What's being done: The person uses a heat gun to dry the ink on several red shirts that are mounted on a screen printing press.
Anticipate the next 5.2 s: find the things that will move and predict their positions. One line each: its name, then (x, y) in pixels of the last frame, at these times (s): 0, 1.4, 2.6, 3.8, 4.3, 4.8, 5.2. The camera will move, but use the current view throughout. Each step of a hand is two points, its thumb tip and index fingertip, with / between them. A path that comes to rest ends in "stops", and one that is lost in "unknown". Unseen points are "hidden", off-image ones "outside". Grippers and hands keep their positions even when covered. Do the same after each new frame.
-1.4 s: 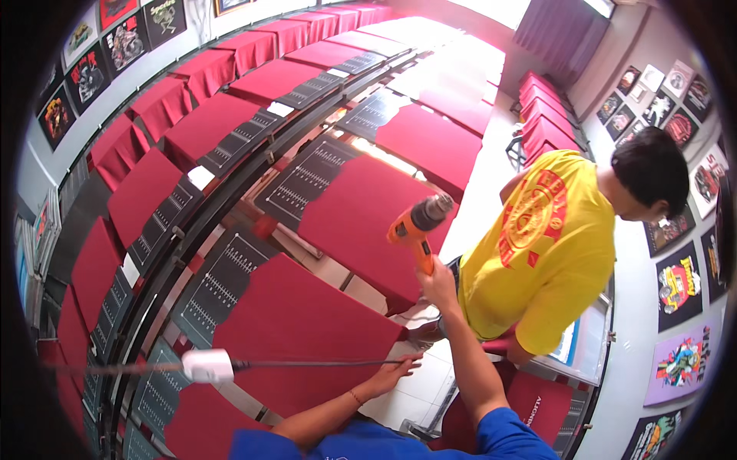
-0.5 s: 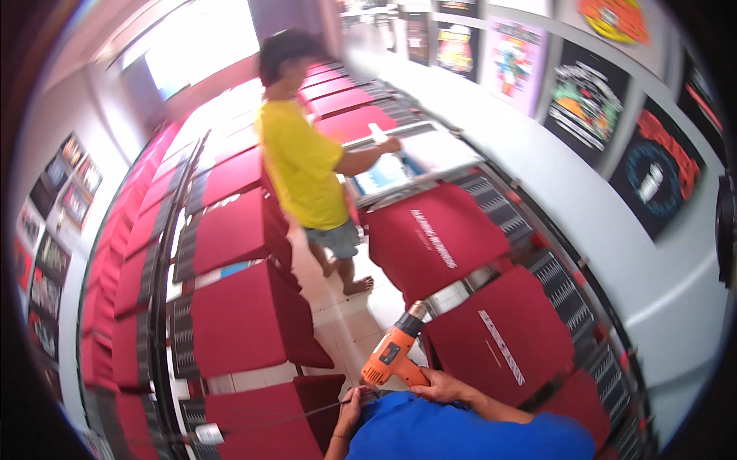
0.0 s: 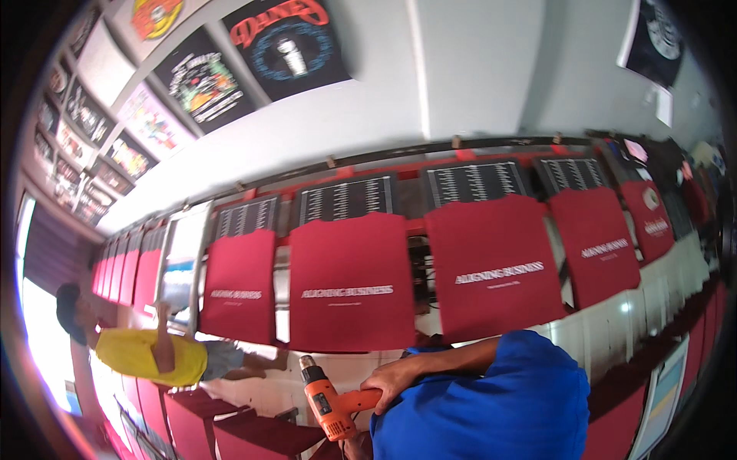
orange heat gun: (330, 405) (644, 280) (649, 229) stops
black power cord with white plug: hidden (450, 401) (491, 396) (476, 393) (485, 392) (486, 394) (494, 390)
left hand: (344, 424)/(353, 418) (454, 372)/(459, 368) (504, 325)/(495, 326) (489, 328)/(480, 337) (500, 324)/(488, 337) (498, 328)/(492, 334) (504, 324)/(498, 330)
right hand: (379, 411)/(370, 397) (651, 300)/(645, 281) (654, 247)/(649, 241) (655, 248)/(649, 247) stops

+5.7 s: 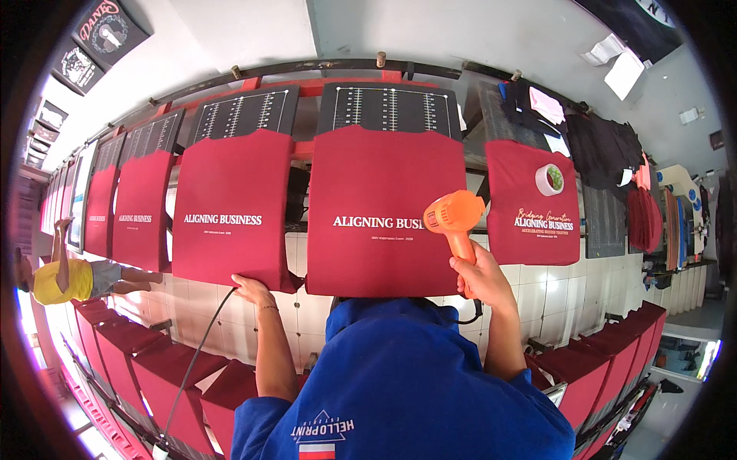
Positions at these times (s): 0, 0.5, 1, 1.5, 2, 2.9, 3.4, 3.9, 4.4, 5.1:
orange heat gun: (454, 220) (446, 215) (433, 215) (418, 213) (407, 212) (377, 208) (367, 205) (355, 205) (343, 205) (408, 208)
right hand: (454, 261)/(453, 253) (447, 257)/(446, 247) (433, 258)/(433, 247) (418, 258)/(419, 252) (407, 256)/(410, 250) (384, 251)/(386, 245) (374, 252)/(376, 244) (362, 249)/(368, 238) (352, 247)/(357, 237) (408, 250)/(413, 246)

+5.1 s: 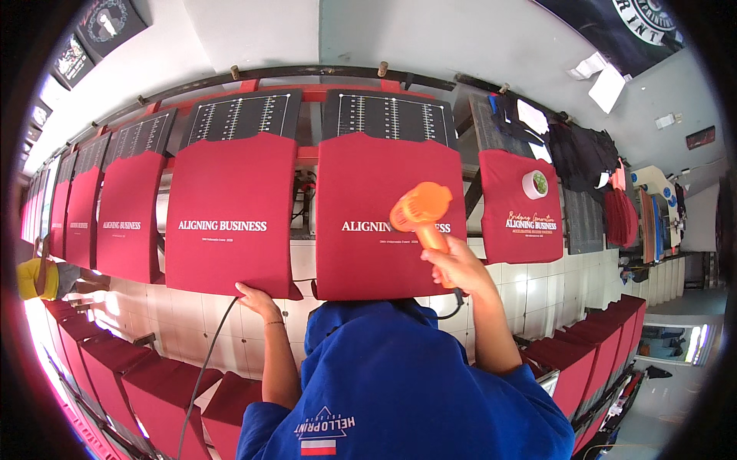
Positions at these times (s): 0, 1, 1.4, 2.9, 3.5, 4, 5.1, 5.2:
orange heat gun: (421, 213) (466, 220) (375, 212) (386, 213) (482, 225) (453, 238) (466, 239) (464, 240)
right hand: (424, 252)/(426, 248) (466, 254)/(464, 251) (389, 255)/(389, 249) (396, 256)/(394, 252) (479, 257)/(477, 257) (456, 275)/(455, 274) (463, 274)/(461, 271) (462, 277)/(460, 271)

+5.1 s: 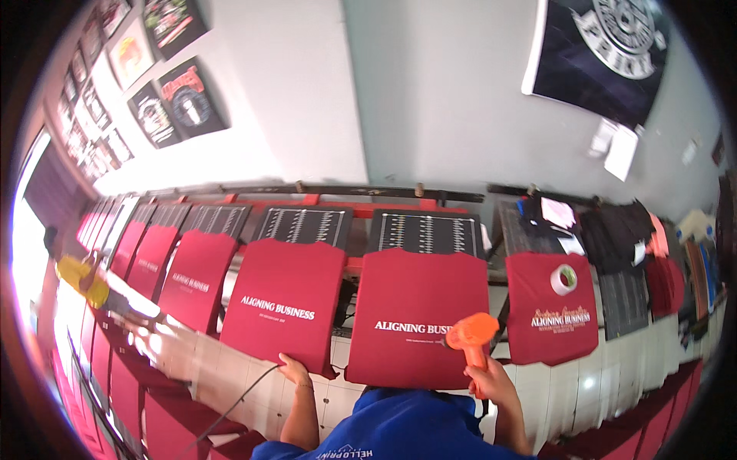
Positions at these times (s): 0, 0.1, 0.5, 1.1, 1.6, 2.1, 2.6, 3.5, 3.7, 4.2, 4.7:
orange heat gun: (473, 337) (471, 337) (385, 328) (304, 306) (299, 307) (300, 309) (290, 305) (268, 300) (263, 298) (250, 291) (241, 289)
black power cord with white plug: (240, 400) (239, 401) (216, 413) (171, 372) (175, 360) (175, 361) (176, 362) (176, 366) (176, 367) (168, 358) (173, 359)
left hand: (280, 353)/(282, 356) (279, 355)/(278, 360) (251, 363)/(254, 365) (192, 336)/(196, 339) (192, 320)/(205, 331) (193, 322)/(206, 331) (193, 322)/(205, 329) (196, 325)/(205, 329) (197, 327)/(198, 332) (187, 318)/(182, 324) (187, 317)/(180, 324)
right hand: (468, 367)/(469, 365) (467, 369)/(468, 365) (391, 361)/(391, 356) (292, 335)/(303, 332) (288, 333)/(297, 333) (290, 335)/(299, 335) (279, 331)/(288, 330) (262, 326)/(270, 325) (256, 324)/(265, 323) (244, 316)/(253, 319) (238, 314)/(244, 314)

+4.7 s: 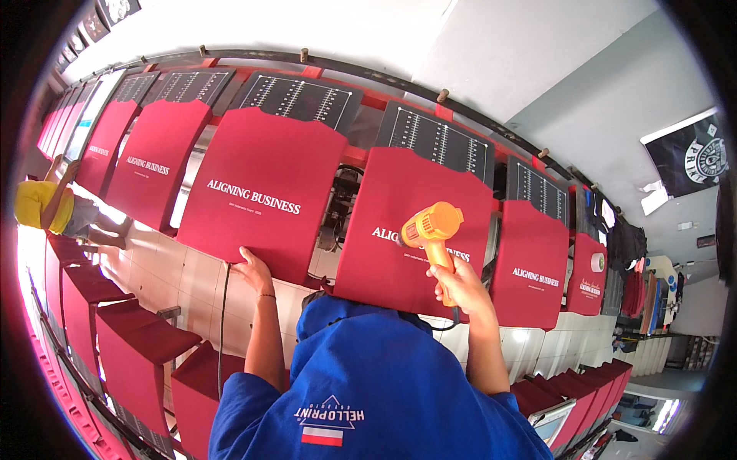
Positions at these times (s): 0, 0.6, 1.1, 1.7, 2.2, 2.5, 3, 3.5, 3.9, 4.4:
orange heat gun: (432, 230) (419, 220) (405, 220) (401, 220) (432, 231) (469, 244) (501, 258) (471, 263) (447, 253) (462, 256)
black power cord with white plug: (222, 319) (216, 317) (217, 317) (213, 315) (216, 315) (215, 313) (208, 309) stops
right hand: (435, 267)/(433, 264) (420, 260)/(419, 256) (409, 261)/(407, 256) (404, 260)/(403, 257) (432, 269)/(432, 269) (465, 277)/(465, 276) (494, 284)/(491, 284) (467, 296)/(464, 293) (444, 290)/(442, 287) (458, 292)/(456, 290)

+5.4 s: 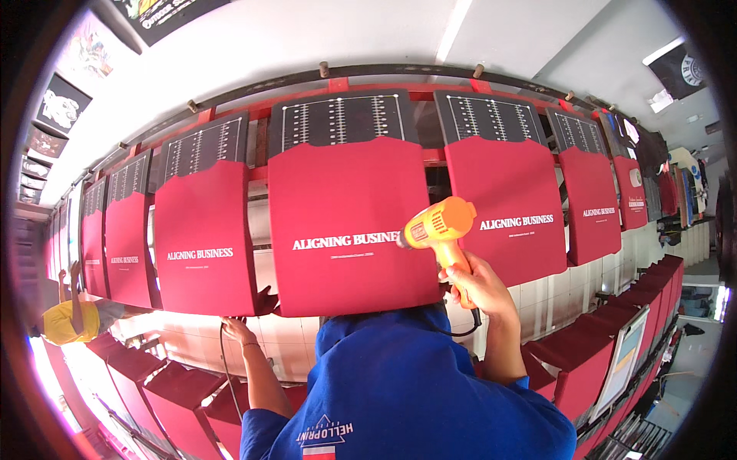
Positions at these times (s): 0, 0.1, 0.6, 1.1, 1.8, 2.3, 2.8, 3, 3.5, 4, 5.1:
orange heat gun: (441, 229) (437, 226) (428, 229) (416, 231) (396, 233) (375, 230) (359, 228) (350, 229) (327, 232) (306, 234) (299, 236)
left hand: (219, 316)/(229, 311) (212, 314)/(220, 308) (216, 305)/(217, 300) (223, 306)/(212, 304) (211, 302)/(222, 309) stops
right hand: (450, 267)/(446, 262) (438, 267)/(438, 261) (427, 268)/(427, 266) (422, 272)/(422, 267) (403, 274)/(404, 270) (383, 272)/(386, 268) (368, 271)/(374, 270) (360, 272)/(365, 270) (340, 272)/(349, 270) (322, 271)/(328, 267) (317, 274)/(324, 268)

